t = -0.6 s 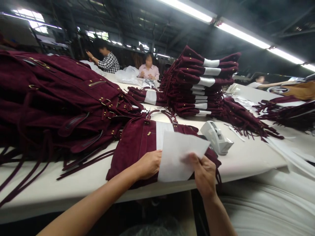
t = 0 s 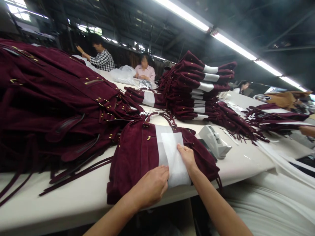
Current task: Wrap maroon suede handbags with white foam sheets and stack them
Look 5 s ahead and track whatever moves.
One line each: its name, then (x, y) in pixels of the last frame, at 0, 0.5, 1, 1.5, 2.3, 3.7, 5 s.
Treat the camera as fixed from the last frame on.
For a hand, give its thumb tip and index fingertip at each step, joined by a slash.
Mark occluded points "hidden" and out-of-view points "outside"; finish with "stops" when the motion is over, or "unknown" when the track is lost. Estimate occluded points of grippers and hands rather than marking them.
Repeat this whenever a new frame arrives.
left hand: (167, 182)/(172, 179) (167, 172)/(165, 180) (164, 170)/(163, 178) (162, 173)/(163, 177) (161, 176)/(167, 170) (166, 176)/(171, 171) (169, 157)/(165, 154)
right hand: (177, 143)/(179, 151) (173, 146)/(176, 154) (174, 149)/(176, 140) (173, 150)/(181, 141) (178, 155)/(176, 155) (178, 153)/(183, 158) (177, 142)/(173, 147)

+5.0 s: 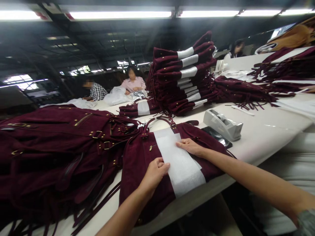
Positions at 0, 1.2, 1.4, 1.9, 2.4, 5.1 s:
white foam sheet: (178, 161) (177, 163) (177, 162) (175, 162) (175, 162) (170, 145)
left hand: (172, 163)/(169, 160) (172, 169)/(177, 166) (170, 173)/(174, 171) (175, 169)/(174, 163) (181, 174)/(176, 163) unknown
right hand: (176, 144)/(177, 149) (172, 143)/(177, 148) (173, 143)/(180, 147) (173, 137)/(176, 145) (172, 140)/(176, 147) (170, 152)/(168, 144)

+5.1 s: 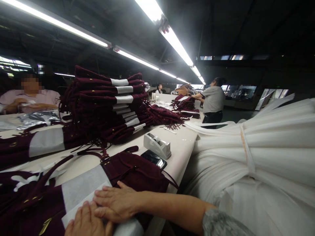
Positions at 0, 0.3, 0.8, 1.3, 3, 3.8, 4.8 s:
white foam sheet: (96, 200) (94, 199) (99, 207) (102, 220) hidden (104, 206) (104, 205)
right hand: (92, 216)/(92, 199) (97, 225)/(93, 208) outside/(120, 226) (174, 181)/(171, 175) (157, 175)/(163, 179) (166, 180)/(166, 182) (166, 173)/(167, 172)

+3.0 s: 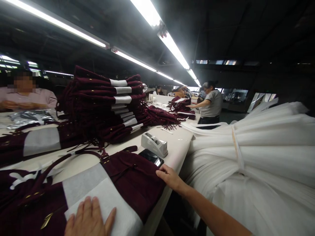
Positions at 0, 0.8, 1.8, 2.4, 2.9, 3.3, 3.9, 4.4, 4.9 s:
white foam sheet: hidden (103, 202) (103, 201) (103, 202) (104, 213) (105, 212) (106, 210) (105, 212) (107, 205)
right hand: (155, 172)/(160, 175) (163, 176)/(163, 178) (163, 169)/(164, 169) (140, 184)/(137, 171) (157, 171)/(150, 163) (145, 178)/(139, 161) (141, 174)/(145, 170) (142, 166)/(143, 169) (126, 170)/(128, 166)

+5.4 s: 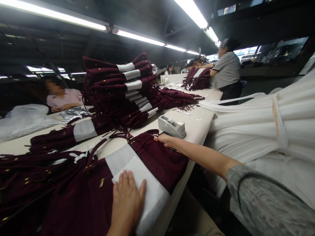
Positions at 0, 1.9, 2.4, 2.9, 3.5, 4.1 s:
white foam sheet: (138, 178) hidden hidden (131, 177) (137, 177) (137, 176)
right hand: (153, 140)/(153, 141) (173, 151)/(168, 148) (164, 159)/(161, 152) (160, 137)/(160, 142) (149, 139)/(148, 141) (147, 142)/(144, 142)

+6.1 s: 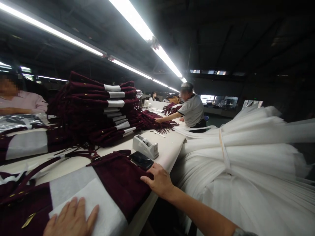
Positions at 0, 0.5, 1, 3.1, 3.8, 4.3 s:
right hand: (140, 177)/(144, 175) (147, 170)/(153, 177) (150, 172)/(145, 172) (84, 186)/(90, 185) (81, 185)/(87, 184) (142, 138)/(142, 136)

